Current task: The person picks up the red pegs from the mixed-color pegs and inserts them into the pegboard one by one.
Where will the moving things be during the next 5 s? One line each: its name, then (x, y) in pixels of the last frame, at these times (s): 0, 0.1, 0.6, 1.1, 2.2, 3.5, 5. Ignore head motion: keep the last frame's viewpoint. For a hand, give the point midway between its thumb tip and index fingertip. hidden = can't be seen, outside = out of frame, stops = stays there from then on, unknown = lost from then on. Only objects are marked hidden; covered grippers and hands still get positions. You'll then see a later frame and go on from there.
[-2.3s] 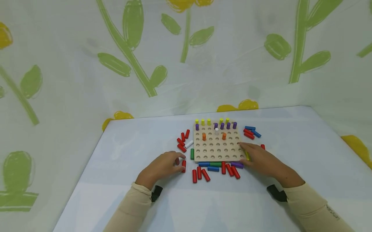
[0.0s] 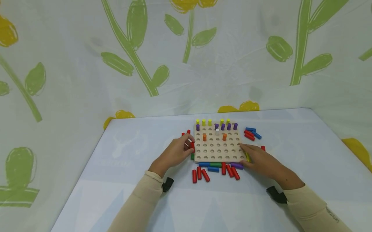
left hand: (194, 148) (195, 147) (197, 148) (198, 149) (199, 148) (181, 147) (182, 148)

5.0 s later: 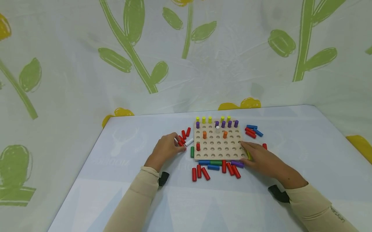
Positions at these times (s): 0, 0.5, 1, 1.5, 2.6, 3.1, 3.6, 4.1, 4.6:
red wooden peg: (182, 145) (183, 145) (184, 146) (188, 145) (195, 151) stops
left hand: (182, 147) (183, 146) (183, 145) (188, 147) (195, 152) (197, 153) (198, 154) stops

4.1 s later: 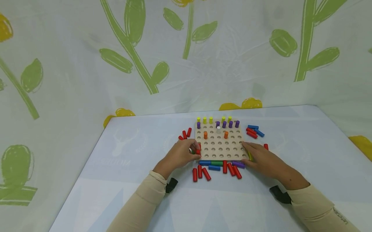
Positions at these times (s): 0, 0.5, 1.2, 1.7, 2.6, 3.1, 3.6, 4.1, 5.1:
left hand: (199, 155) (199, 157) (186, 146) (180, 139) (181, 141) (182, 141) (182, 141) (183, 138) (184, 135)

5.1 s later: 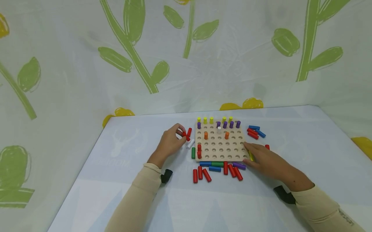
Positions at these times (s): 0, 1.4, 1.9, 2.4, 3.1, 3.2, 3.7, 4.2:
red wooden peg: (186, 137) (199, 138) (203, 141) (205, 144) (206, 147) stops
left hand: (184, 135) (198, 137) (202, 141) (204, 144) (206, 147) stops

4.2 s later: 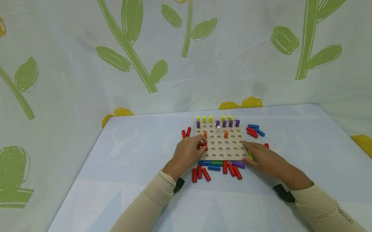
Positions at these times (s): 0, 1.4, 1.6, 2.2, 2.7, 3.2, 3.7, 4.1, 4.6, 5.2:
red wooden peg: (184, 134) (184, 134) (184, 134) (184, 134) (183, 133) (182, 133) (183, 131) (188, 131) (196, 136) (203, 145)
left hand: (206, 147) (193, 135) (186, 132) (183, 133) (184, 134) (183, 135) (184, 132) (189, 131) (197, 137) (204, 149)

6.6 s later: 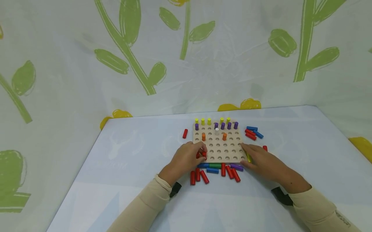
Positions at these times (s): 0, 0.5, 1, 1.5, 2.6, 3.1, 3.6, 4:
red wooden peg: (185, 133) (185, 133) (185, 133) (185, 133) (185, 131) (186, 129) (194, 131) (205, 139)
left hand: (205, 157) (204, 150) (187, 130) (186, 132) (185, 132) (187, 130) (196, 133) (205, 140)

